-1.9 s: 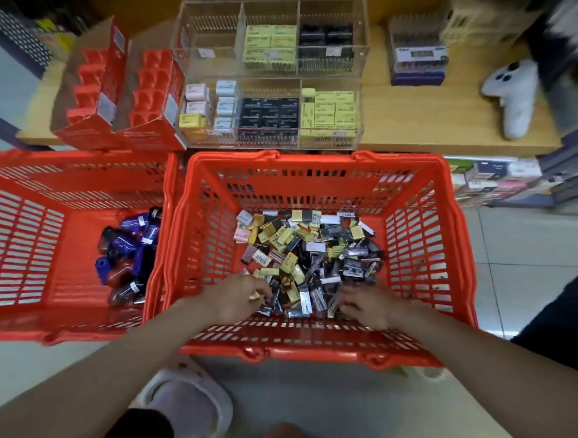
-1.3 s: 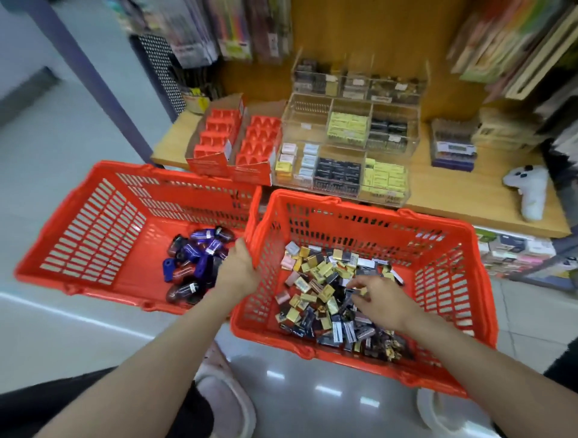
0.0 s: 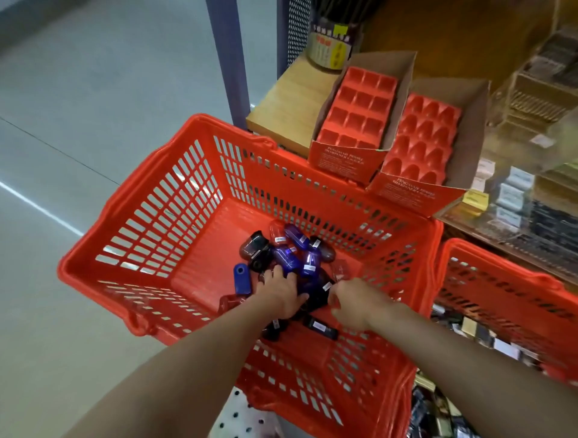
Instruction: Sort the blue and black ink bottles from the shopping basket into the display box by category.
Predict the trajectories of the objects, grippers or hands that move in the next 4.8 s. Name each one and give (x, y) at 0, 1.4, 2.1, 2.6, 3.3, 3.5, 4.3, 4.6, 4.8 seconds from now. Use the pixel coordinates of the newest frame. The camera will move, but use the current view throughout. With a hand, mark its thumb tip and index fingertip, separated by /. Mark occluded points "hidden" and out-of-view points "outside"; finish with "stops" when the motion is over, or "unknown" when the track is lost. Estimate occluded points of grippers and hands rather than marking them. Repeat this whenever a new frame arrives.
black flat ink bottle: hidden (371, 273) (490, 274) (467, 111) (336, 115) (333, 122) (338, 123) stops
blue flat ink bottle: hidden (319, 229) (387, 227) (367, 122) (292, 154) (308, 164) (343, 85) (407, 78) (410, 93)
left hand: (305, 296)/(288, 276) (338, 241)/(331, 238) (401, 193)/(398, 192) (364, 101)/(354, 91) (285, 125)/(305, 118) (306, 132)/(320, 128) (366, 90)/(346, 57) (327, 140)/(324, 86) (331, 172)/(331, 107)
right hand: (333, 306)/(330, 305) (370, 252)/(358, 240) (455, 248)/(461, 212) (448, 112)/(457, 83) (332, 128)/(339, 103) (328, 136)/(332, 109) (362, 50)/(356, 51) (421, 60)/(418, 61) (423, 76)/(419, 80)

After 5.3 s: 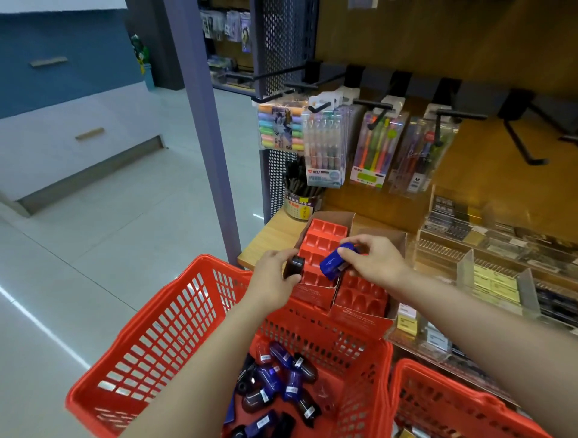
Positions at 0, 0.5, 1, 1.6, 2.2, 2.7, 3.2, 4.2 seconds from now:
black flat ink bottle: (294, 266) (295, 268) (304, 256) (293, 266) (298, 267) (296, 271) stops
blue flat ink bottle: (337, 260) (324, 266) (329, 266) (329, 267) (328, 268) (327, 251) (303, 245) (305, 254)
left hand: (299, 272)/(298, 247) (294, 273)/(299, 253) (309, 249)/(303, 242) (293, 257)/(292, 254) (313, 259)/(303, 258) (303, 250)/(301, 253) (294, 250)/(296, 256) (298, 254)/(301, 254)
right hand: (339, 248)/(339, 243) (308, 263)/(315, 249) (320, 265)/(320, 248) (331, 263)/(326, 245) (329, 268)/(328, 247) (323, 248)/(331, 232) (300, 244)/(304, 230) (336, 265)/(303, 235)

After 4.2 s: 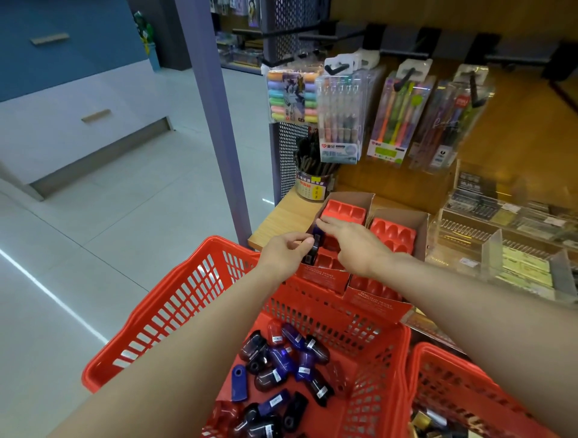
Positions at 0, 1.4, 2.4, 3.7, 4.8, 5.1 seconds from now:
black flat ink bottle: hidden outside outside (268, 333) (269, 318) (283, 309)
black flat ink bottle: (294, 411) (294, 411) (294, 411) (294, 411) (300, 322) (317, 320)
left hand: (311, 235)/(314, 234) (272, 369)/(283, 336) (208, 431)/(219, 422) (264, 330)/(272, 319) (276, 332)/(276, 294) (296, 325)/(296, 286)
right hand: (352, 246)/(316, 214) (295, 374)/(301, 350) outside (271, 334)/(261, 332) (303, 309)/(284, 309) (319, 315)/(304, 298)

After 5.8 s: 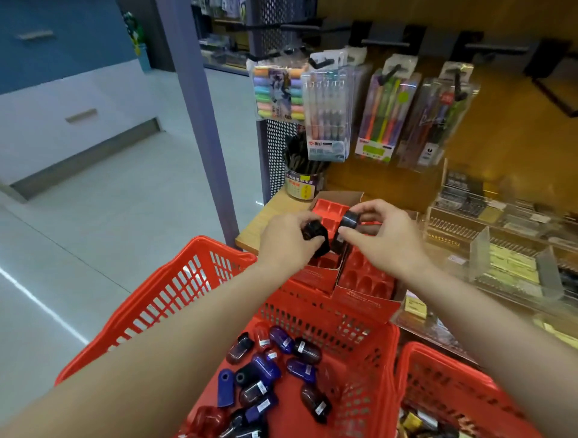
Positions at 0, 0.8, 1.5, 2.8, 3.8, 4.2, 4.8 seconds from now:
black flat ink bottle: (316, 238) (309, 247) (306, 251) (311, 253) stops
black flat ink bottle: (345, 230) (334, 252) (327, 257) stops
blue flat ink bottle: (226, 387) (226, 387) (226, 387) (222, 344) (236, 301) (272, 305) (275, 282)
black flat ink bottle: (247, 375) (247, 375) (247, 375) (242, 373) (260, 316) (314, 310) (349, 306)
left hand: (322, 236)/(321, 217) (317, 250)/(318, 226) (312, 253)/(318, 235) (229, 343)/(222, 334) (237, 293)/(252, 273) (298, 335)/(298, 276) (295, 266)/(300, 264)
right hand: (337, 228)/(349, 213) (324, 260)/(333, 241) (321, 251)/(329, 243) (250, 368)/(242, 357) (271, 296)/(265, 294) (333, 292)/(313, 267) (343, 274)/(333, 276)

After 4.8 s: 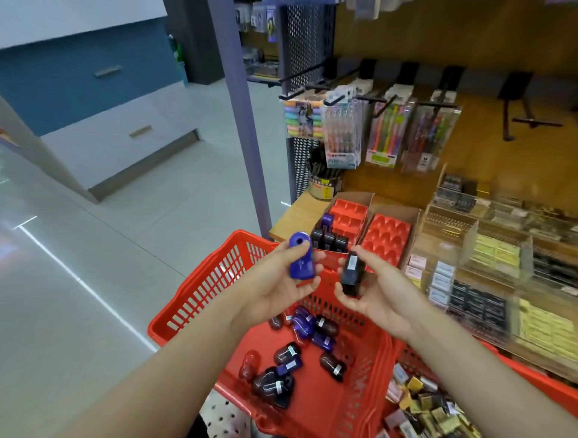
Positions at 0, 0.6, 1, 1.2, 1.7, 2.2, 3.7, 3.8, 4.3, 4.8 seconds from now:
blue flat ink bottle: (301, 256) (305, 241) (316, 221) (315, 215) (323, 216) (336, 216) (335, 225) stops
black flat ink bottle: (352, 273) (371, 205) (343, 204) (339, 205) (334, 205) hidden (332, 207) stops
blue flat ink bottle: (289, 366) (289, 366) (289, 366) (289, 366) (289, 366) (289, 366) (289, 366) (289, 366) (285, 333) (267, 308)
left hand: (314, 243)/(318, 243) (318, 231)/(316, 225) (321, 214)/(322, 206) (321, 213)/(316, 202) (326, 218)/(324, 203) (342, 226)/(339, 210) (267, 350)/(274, 348) (279, 351)/(282, 347) (284, 336)/(286, 327) (267, 313)/(271, 299)
right hand: (348, 250)/(341, 253) (358, 190)/(364, 187) (335, 198)/(343, 188) (335, 202)/(338, 192) (330, 209)/(332, 198) (336, 215)/(338, 204) (315, 364)/(298, 353) (305, 365)/(287, 350) (291, 341)/(299, 320) (297, 385)/(274, 360)

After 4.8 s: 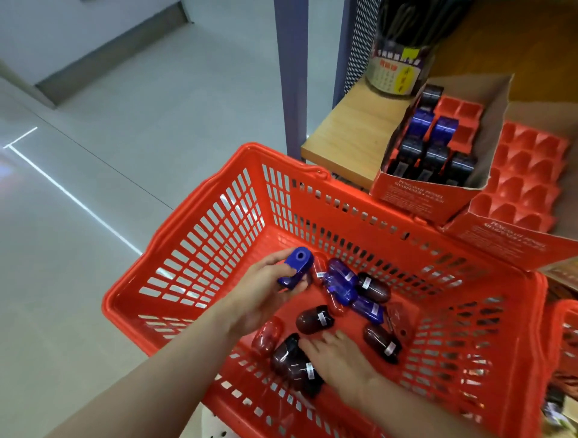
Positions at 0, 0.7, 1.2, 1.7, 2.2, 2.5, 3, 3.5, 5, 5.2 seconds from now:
blue flat ink bottle: (294, 267) (343, 235) (445, 213) (517, 17) (474, 118) (484, 126) (470, 133) (475, 135) stops
black flat ink bottle: (312, 383) (533, 302) hidden outside outside outside (551, 64) (486, 89) (477, 96) (491, 94)
left hand: (296, 275)/(302, 254) (323, 191)/(364, 220) (453, 143)/(448, 168) (496, 50)/(500, 1) (465, 140)/(476, 107) (475, 145)/(485, 112) (474, 127)/(467, 125) (438, 111)/(443, 102) (439, 108)/(434, 94) (319, 225)/(326, 224)
right hand: (332, 364)/(300, 329) (449, 240)/(445, 254) outside/(560, 203) outside outside (574, 81)/outside (522, 68)/(540, 39) (473, 92)/(480, 67) (467, 115)/(480, 100) (422, 258)/(412, 261)

